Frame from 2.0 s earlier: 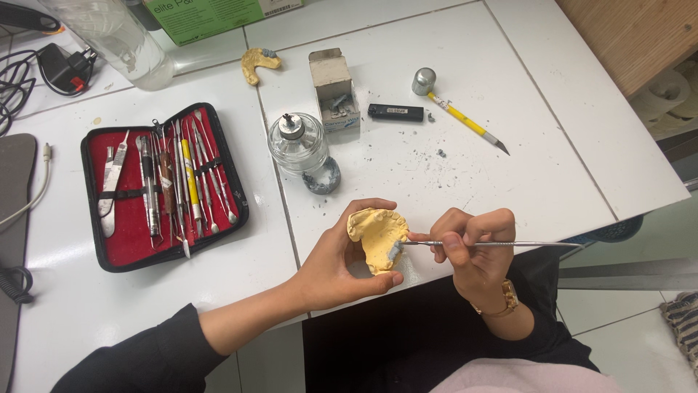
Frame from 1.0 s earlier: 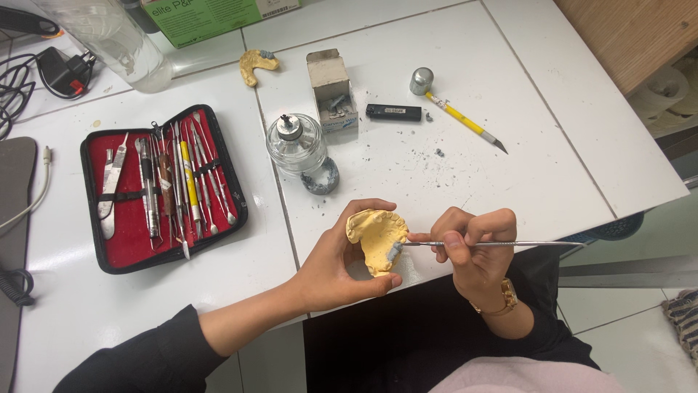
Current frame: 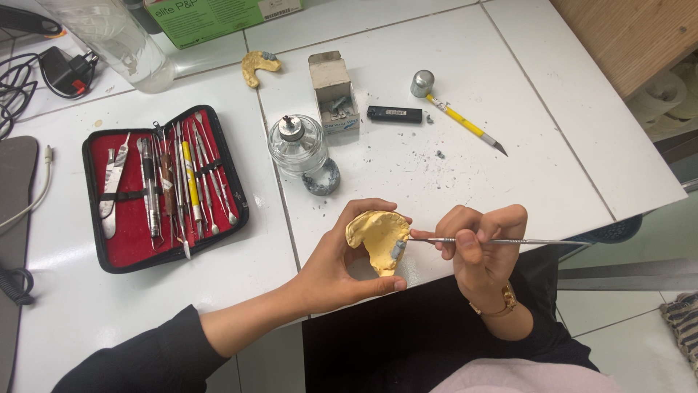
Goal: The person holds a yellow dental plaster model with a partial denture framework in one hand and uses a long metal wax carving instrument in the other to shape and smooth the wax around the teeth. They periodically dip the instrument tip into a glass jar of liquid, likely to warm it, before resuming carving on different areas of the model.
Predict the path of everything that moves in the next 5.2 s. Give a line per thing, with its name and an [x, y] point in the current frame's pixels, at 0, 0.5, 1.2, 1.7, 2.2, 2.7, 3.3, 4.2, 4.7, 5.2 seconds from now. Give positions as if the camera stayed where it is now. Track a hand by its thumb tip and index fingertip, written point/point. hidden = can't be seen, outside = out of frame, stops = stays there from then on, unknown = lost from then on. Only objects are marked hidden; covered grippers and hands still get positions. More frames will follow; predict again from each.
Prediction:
long metal wax carver: [499, 241] [491, 250] [495, 256] [493, 260] [494, 258] [490, 259] [492, 256] [485, 263] stops
left hand: [403, 287]/[393, 210] [400, 284]/[386, 202] [396, 282]/[401, 208] [397, 284]/[395, 194] [397, 285]/[390, 187] [395, 285]/[382, 184] [394, 285]/[385, 185] [399, 281]/[380, 179] [396, 281]/[376, 177] [398, 281]/[385, 181]
right hand: [464, 226]/[483, 228] [454, 236]/[476, 236] [454, 239]/[475, 238] [448, 242]/[469, 240] [452, 239]/[471, 240] [447, 239]/[466, 240] [448, 239]/[468, 240] [439, 246]/[456, 244] [436, 244]/[452, 243] [435, 244]/[450, 244]

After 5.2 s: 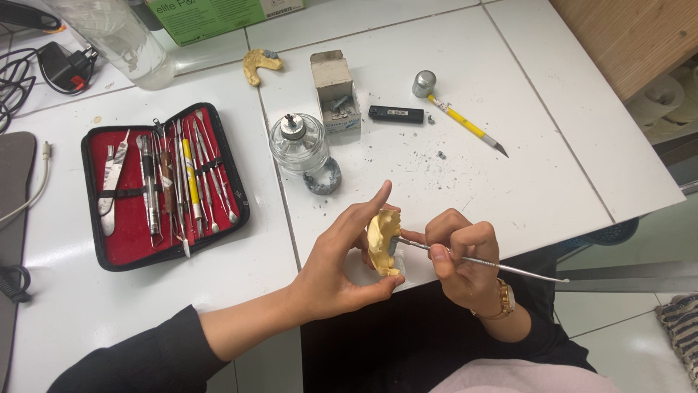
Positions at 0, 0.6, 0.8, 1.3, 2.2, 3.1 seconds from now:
left hand: [398, 281]/[386, 181] [399, 281]/[391, 187] [399, 279]/[393, 186] [400, 279]/[400, 189] [400, 280]/[400, 193] [396, 278]/[383, 179]

